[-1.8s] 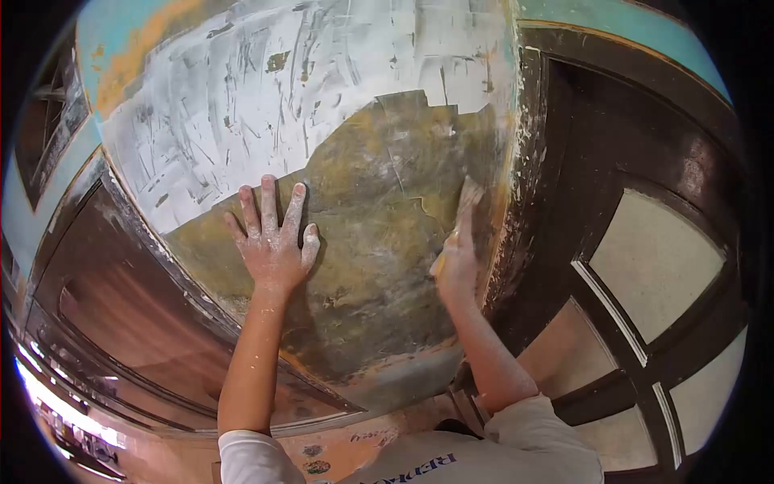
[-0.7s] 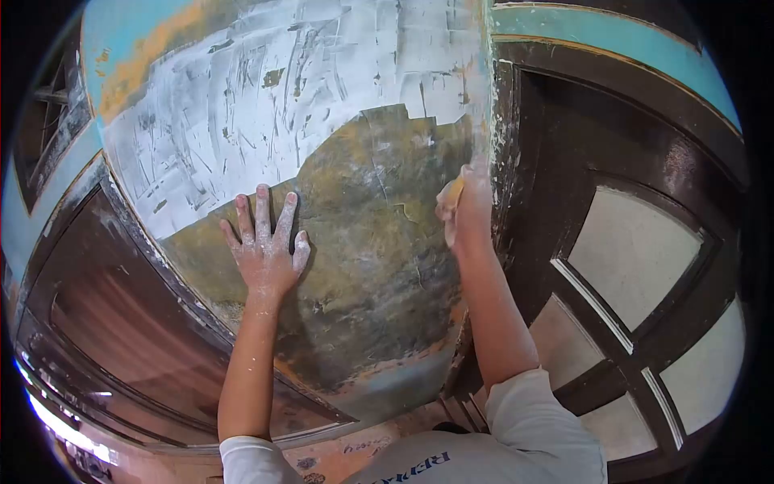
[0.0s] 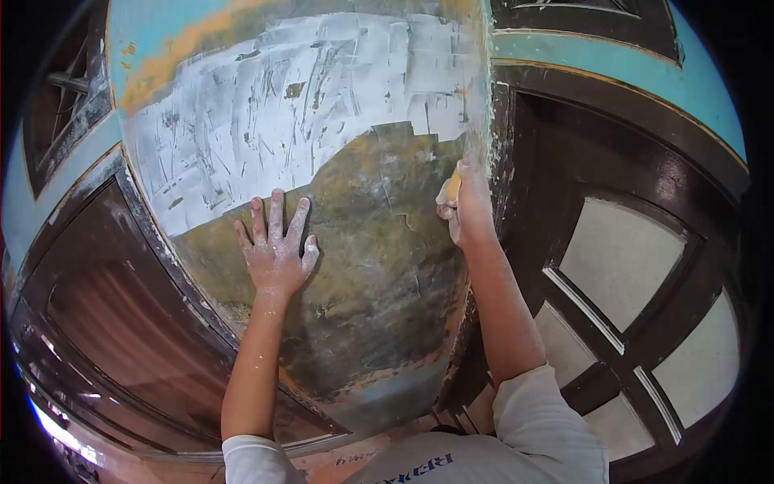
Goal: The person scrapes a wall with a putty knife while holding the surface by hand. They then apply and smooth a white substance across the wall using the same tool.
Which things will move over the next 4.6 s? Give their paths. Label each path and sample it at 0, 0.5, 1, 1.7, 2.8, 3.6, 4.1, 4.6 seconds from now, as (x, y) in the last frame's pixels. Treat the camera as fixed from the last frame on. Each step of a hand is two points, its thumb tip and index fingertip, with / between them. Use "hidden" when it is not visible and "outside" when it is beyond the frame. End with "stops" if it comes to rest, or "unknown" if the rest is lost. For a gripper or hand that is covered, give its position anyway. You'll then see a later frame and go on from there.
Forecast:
putty knife with yellow handle: (460, 175) (462, 165) (464, 178) (465, 200) (417, 208) (410, 236) (428, 188) (429, 212)
left hand: (304, 238)/(303, 200) (305, 239)/(302, 201) (301, 241)/(300, 205) (299, 245)/(295, 209) stops
right hand: (462, 161)/(461, 147) (470, 147)/(462, 149) (471, 170)/(460, 163) (462, 215)/(464, 190) (414, 227)/(412, 201) (413, 254)/(408, 230) (433, 207)/(425, 192) (432, 226)/(426, 203)

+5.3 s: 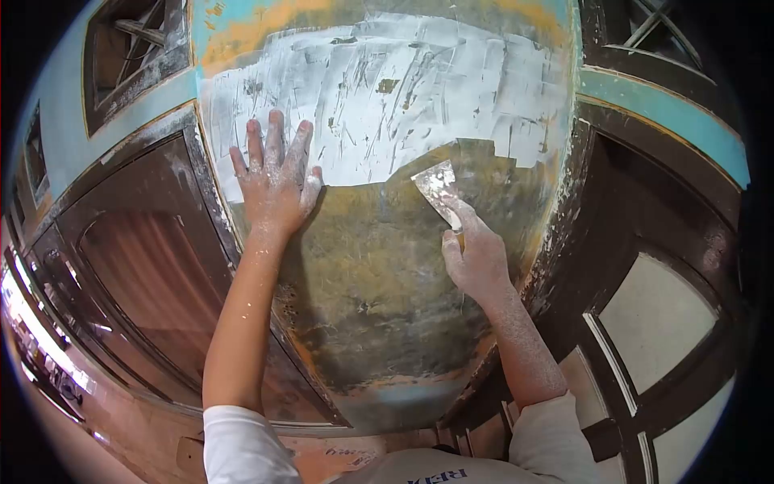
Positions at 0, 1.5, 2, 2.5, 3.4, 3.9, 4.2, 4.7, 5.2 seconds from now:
putty knife with yellow handle: (450, 212) (359, 175) (359, 171) (334, 189) (360, 173) (376, 127) (377, 137) (324, 192) (303, 177)
left hand: (307, 169)/(304, 122) (304, 175)/(302, 130) (355, 232)/(334, 189) (335, 242)/(322, 196) (369, 220)/(347, 177) (377, 179)/(362, 132) (378, 180)/(363, 134) (332, 233)/(309, 197) (311, 222)/(288, 183)
right hand: (455, 232)/(450, 201) (361, 195)/(343, 186) (363, 194)/(350, 175) (488, 127)/(487, 88) (489, 130)/(489, 90) unknown

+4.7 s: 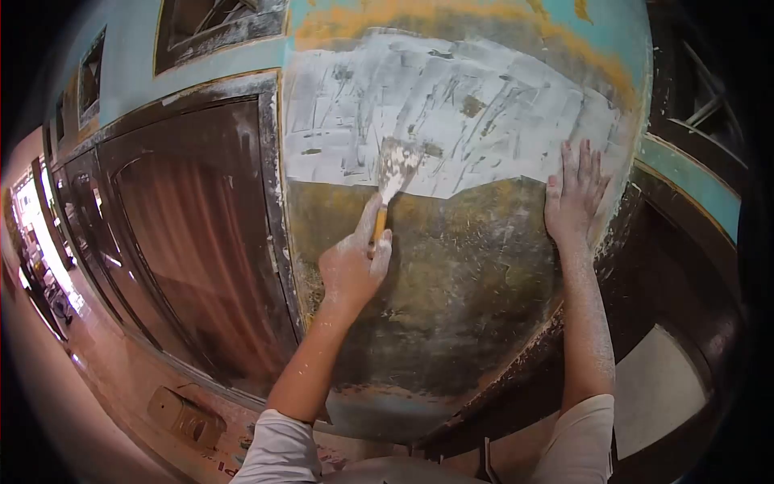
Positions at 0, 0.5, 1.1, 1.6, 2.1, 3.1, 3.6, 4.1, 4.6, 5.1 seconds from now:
putty knife with yellow handle: (387, 194) (371, 173) (365, 218) (330, 203) (326, 168) (368, 106) (393, 85) (413, 127) (332, 175) (305, 124)
left hand: (385, 234)/(372, 194) (368, 218)/(354, 176) (366, 254)/(351, 217) (337, 239)/(317, 206) (333, 211)/(312, 175) (375, 149)/(352, 106) (398, 135)/(375, 90) (413, 170)/(394, 119) (337, 213)/(316, 174) (309, 165)/(293, 130)
right hand: (553, 176)/(563, 141) (516, 136)/(531, 99) (505, 162)/(521, 124) (501, 168)/(517, 130) (496, 176)/(512, 136) (494, 182)/(511, 142) (494, 188)/(509, 147) (493, 192)/(508, 153) (496, 200)/(511, 162) (488, 115)/(497, 73)

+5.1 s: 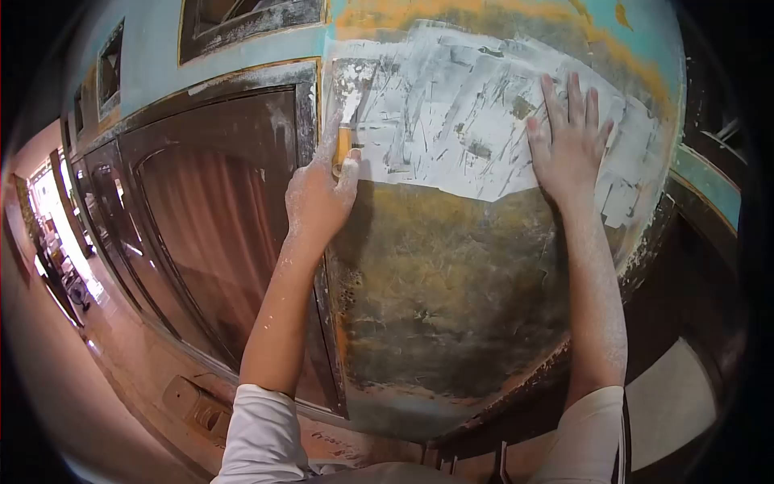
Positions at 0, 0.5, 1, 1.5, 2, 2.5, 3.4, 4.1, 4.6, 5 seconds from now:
putty knife with yellow handle: (347, 117) (354, 124) (342, 135) (375, 225) (380, 210) (385, 225) (391, 238) (377, 234) (356, 233) (355, 230)
left hand: (351, 161)/(333, 123) (356, 163)/(337, 121) (347, 172)/(327, 138) (382, 258)/(359, 220) (383, 246)/(366, 206) (390, 259)/(371, 224) (390, 276)/(376, 240) (380, 269)/(363, 231) (357, 265)/(342, 229) (354, 264)/(340, 228)

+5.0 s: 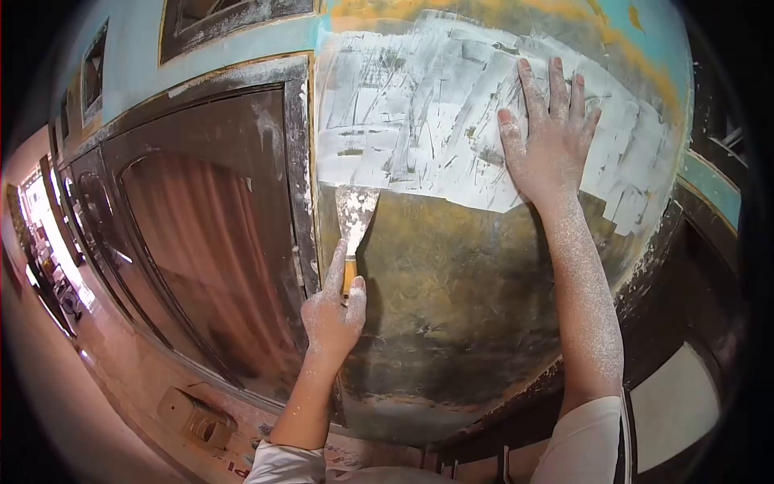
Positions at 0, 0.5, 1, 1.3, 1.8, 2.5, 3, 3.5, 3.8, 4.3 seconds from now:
putty knife with yellow handle: (352, 244) (334, 242) (340, 251) (364, 242) (375, 210) (396, 185) (446, 196) (478, 213) (502, 209) (578, 231)
left hand: (352, 282)/(336, 243) (333, 280)/(318, 244) (347, 289)/(324, 249) (367, 279)/(349, 239) (379, 250)/(358, 205) (400, 228)/(383, 179) (439, 236)/(429, 186) (473, 253)/(461, 208) (498, 248)/(483, 202) (578, 260)/(556, 225)

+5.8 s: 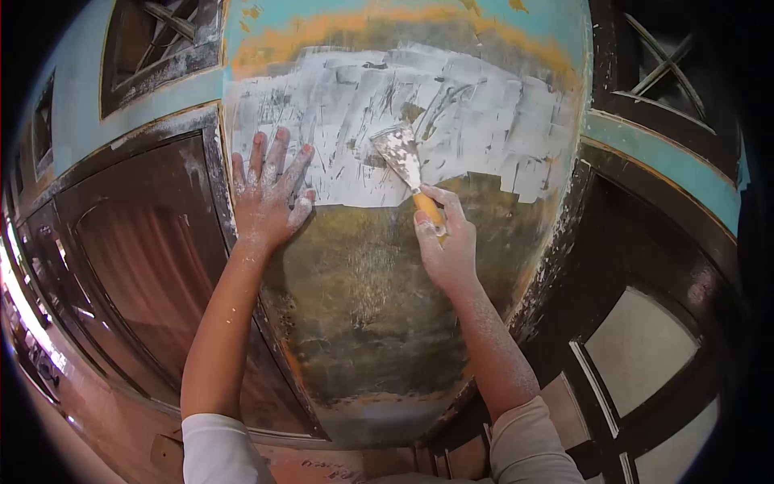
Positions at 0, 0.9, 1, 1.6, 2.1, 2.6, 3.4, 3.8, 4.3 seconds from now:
putty knife with yellow handle: (415, 186) (466, 215) (462, 227) (445, 144) (449, 175) (455, 157) (547, 164) (549, 181) (557, 161)
left hand: (305, 191)/(308, 147) (373, 191)/(381, 145) (372, 191)/(380, 146) (369, 190)/(361, 137) (342, 157)/(349, 109) unknown
right hand: (421, 214)/(428, 186) (468, 242)/(474, 221) (462, 256)/(467, 235) (446, 177)/(453, 157) (449, 201)/(459, 175) (437, 194)/(453, 162) (536, 185)/(547, 164) (542, 204)/(549, 183) (549, 196)/(556, 168)

